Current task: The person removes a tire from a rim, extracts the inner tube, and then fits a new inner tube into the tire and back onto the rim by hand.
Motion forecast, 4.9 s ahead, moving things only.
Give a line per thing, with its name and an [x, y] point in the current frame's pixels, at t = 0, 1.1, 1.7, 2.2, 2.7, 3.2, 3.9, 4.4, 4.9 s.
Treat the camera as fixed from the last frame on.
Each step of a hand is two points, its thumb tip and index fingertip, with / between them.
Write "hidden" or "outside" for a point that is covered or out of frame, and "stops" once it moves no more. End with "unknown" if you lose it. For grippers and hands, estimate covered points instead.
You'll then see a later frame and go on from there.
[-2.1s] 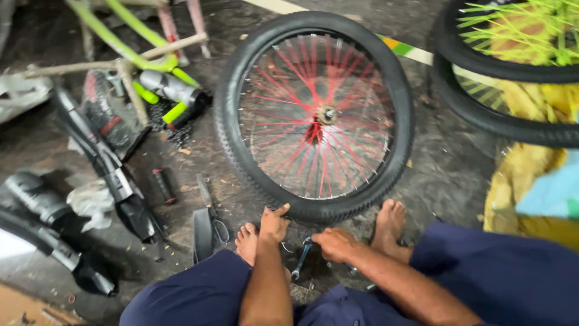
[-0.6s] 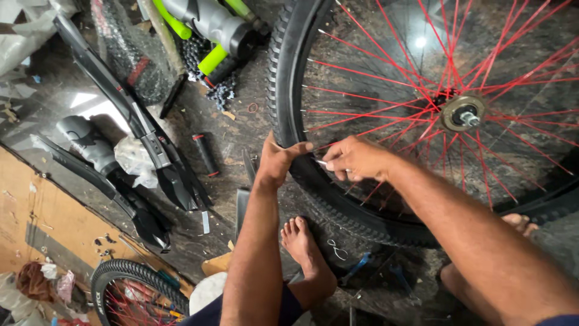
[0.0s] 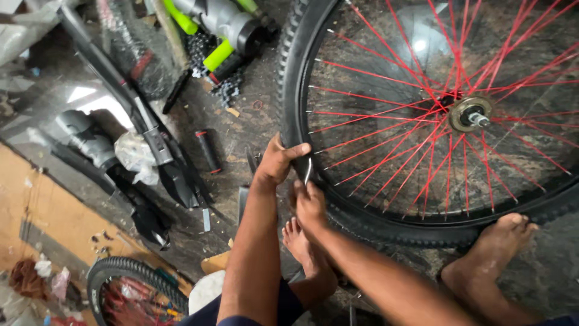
bicycle wheel with red spokes and black tire: [461, 98] [462, 95] [469, 95] [464, 102] [463, 89] [465, 99] [456, 80] [512, 129] [512, 129]
bent metal tire lever: [308, 172] [369, 193] [343, 203] [367, 249] [387, 271] stops
flat black rubber inner tube: [243, 204] [243, 204] [243, 204] [243, 204] [243, 204] [236, 210] [226, 218] hidden hidden
left hand: [306, 145]/[302, 129] [333, 166]/[309, 151] [332, 178]/[317, 151] [332, 154]/[292, 144] [355, 186]/[303, 168] [312, 163]/[268, 128] [234, 243]/[227, 243] unknown
right hand: [297, 179]/[294, 188] [370, 194]/[364, 202] [332, 213]/[326, 222] [376, 253]/[383, 253] [405, 200]/[403, 173] [381, 204]/[383, 167] [404, 238]/[420, 207] [500, 323]/[532, 283] outside/[545, 315]

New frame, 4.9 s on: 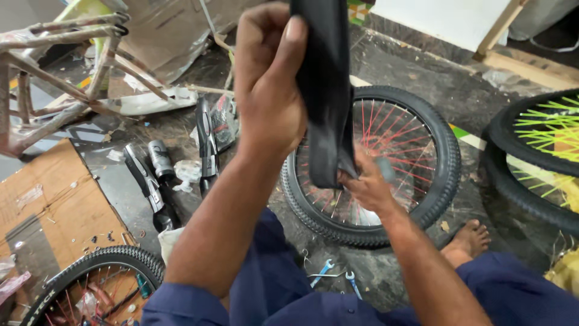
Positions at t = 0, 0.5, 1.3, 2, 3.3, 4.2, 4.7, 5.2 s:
flat black rubber inner tube: [326, 91] [346, 221] [349, 198] [345, 205] [353, 207] [346, 210] [346, 212] [342, 208]
left hand: [295, 32]/[295, 32] [340, 196]/[346, 194] [342, 204]/[345, 182] [337, 209]/[344, 192] [339, 216]/[338, 214] [337, 217]/[334, 216] [330, 216]/[329, 214] [334, 210]/[330, 196]
right hand: [336, 178]/[343, 149] [373, 180]/[363, 176] [353, 192]/[355, 187] [354, 196]/[359, 204] [345, 218]/[348, 218] [346, 219]/[346, 218] [358, 229]/[359, 225] [373, 268]/[376, 272]

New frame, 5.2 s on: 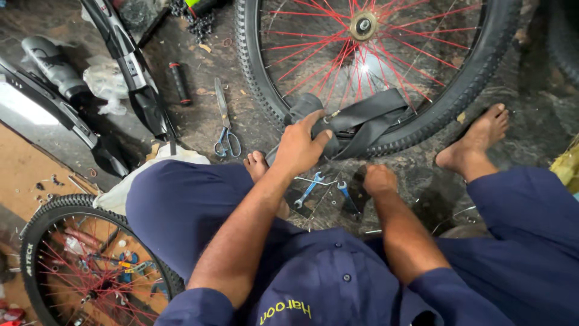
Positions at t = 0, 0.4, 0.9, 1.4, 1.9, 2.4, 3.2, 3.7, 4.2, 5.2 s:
bicycle wheel with red spokes and black tire: [371, 38] [371, 38] [371, 38] [371, 38] [370, 40] [370, 42] [374, 46] [369, 44] [370, 50] [375, 54]
flat black rubber inner tube: [339, 127] [347, 123] [371, 84] [345, 38] [336, 76] [344, 76] [334, 75] [334, 72] [335, 80] [343, 84]
left hand: [330, 133]/[322, 111] [334, 100]/[327, 77] outside [259, 51]/[269, 7] [281, 97]/[249, 78] [291, 118]/[288, 90] [294, 106]/[286, 72] [303, 149]/[307, 130] [296, 142]/[303, 133] [316, 162]/[323, 145]
right hand: [370, 169]/[373, 171] [348, 128]/[338, 132] [457, 160]/[474, 99] [444, 63]/[431, 47] [374, 141]/[364, 130] [397, 117]/[395, 101] [407, 128]/[399, 124] [347, 143]/[355, 114] [342, 134]/[332, 125] [338, 172]/[344, 151]

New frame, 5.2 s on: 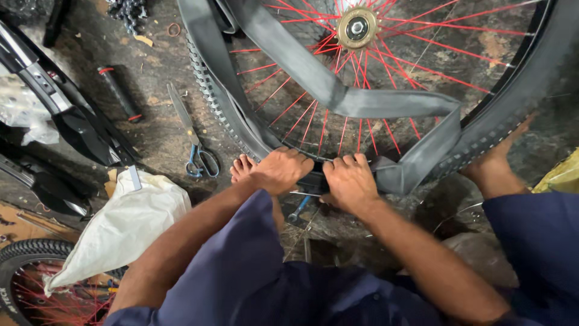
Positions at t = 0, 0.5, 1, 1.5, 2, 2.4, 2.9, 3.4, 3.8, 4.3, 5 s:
bicycle wheel with red spokes and black tire: [366, 41] [368, 45] [367, 50] [361, 49] [351, 51] [343, 47] [309, 59] [310, 55] [329, 40] [330, 37] [326, 37]
flat black rubber inner tube: [324, 89] [329, 92] [334, 97] [335, 92] [332, 92] [332, 91] [315, 80] [317, 84] [313, 90] stops
left hand: [297, 187]/[304, 167] [321, 166]/[324, 153] [320, 172]/[321, 152] [317, 165]/[315, 156] [311, 164]/[310, 156] [322, 183]/[306, 152] [299, 162]/[289, 145] [297, 164]/[289, 148] [297, 167]/[290, 154] [297, 162]/[290, 155] [297, 160]/[291, 155]
right hand: [324, 200]/[331, 174] [339, 188]/[337, 183] [334, 195]/[338, 189] [335, 186]/[337, 182] [336, 181]/[337, 178] [330, 178]/[334, 164] [382, 187]/[381, 180] [377, 182]/[379, 174] [323, 145]/[318, 141] [310, 147]/[307, 141] [309, 149]/[306, 140]

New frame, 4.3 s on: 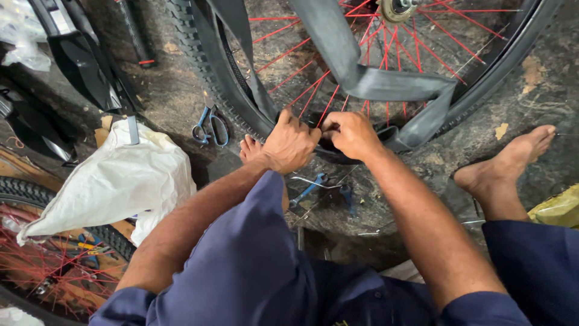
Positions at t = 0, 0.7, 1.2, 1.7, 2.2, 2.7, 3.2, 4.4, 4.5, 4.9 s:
left hand: [310, 147]/[305, 138] [311, 145]/[306, 139] [311, 146]/[308, 137] [310, 145]/[305, 138] [309, 138]/[305, 134] [309, 140]/[304, 135] [307, 151]/[305, 133] [319, 132]/[309, 117] [316, 128]/[312, 120] [316, 130]/[308, 115]
right hand: [327, 134]/[325, 128] [325, 137]/[323, 127] [324, 136]/[326, 127] [337, 128]/[337, 114] [341, 126]/[338, 119] [338, 125]/[335, 120] [334, 121]/[335, 116] [319, 144]/[327, 101] stops

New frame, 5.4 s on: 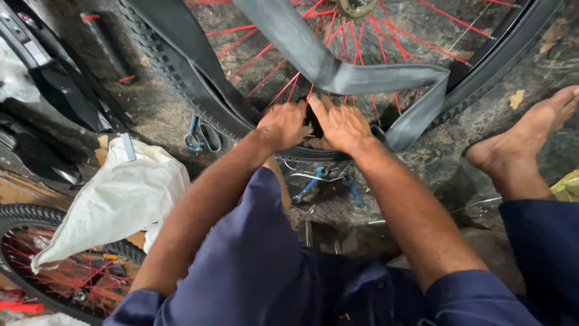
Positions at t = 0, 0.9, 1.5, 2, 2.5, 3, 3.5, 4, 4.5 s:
bicycle wheel with red spokes and black tire: [348, 20] [344, 25] [345, 27] [315, 33] [340, 12] [331, 11] [333, 13] [333, 15] [335, 18]
flat black rubber inner tube: [326, 74] [326, 76] [327, 76] [314, 66] [320, 77] [312, 78] stops
left hand: [307, 126]/[301, 111] [306, 126]/[300, 112] [307, 124]/[303, 103] [206, 102]/[159, 99] [242, 122]/[179, 107] [237, 123]/[170, 111] stops
right hand: [310, 143]/[312, 96] [313, 144]/[313, 98] [314, 144]/[314, 99] [378, 181]/[378, 170] [323, 149]/[319, 142] [307, 125]/[303, 120] [307, 126]/[301, 121] [307, 127]/[303, 121] [300, 128]/[309, 125]

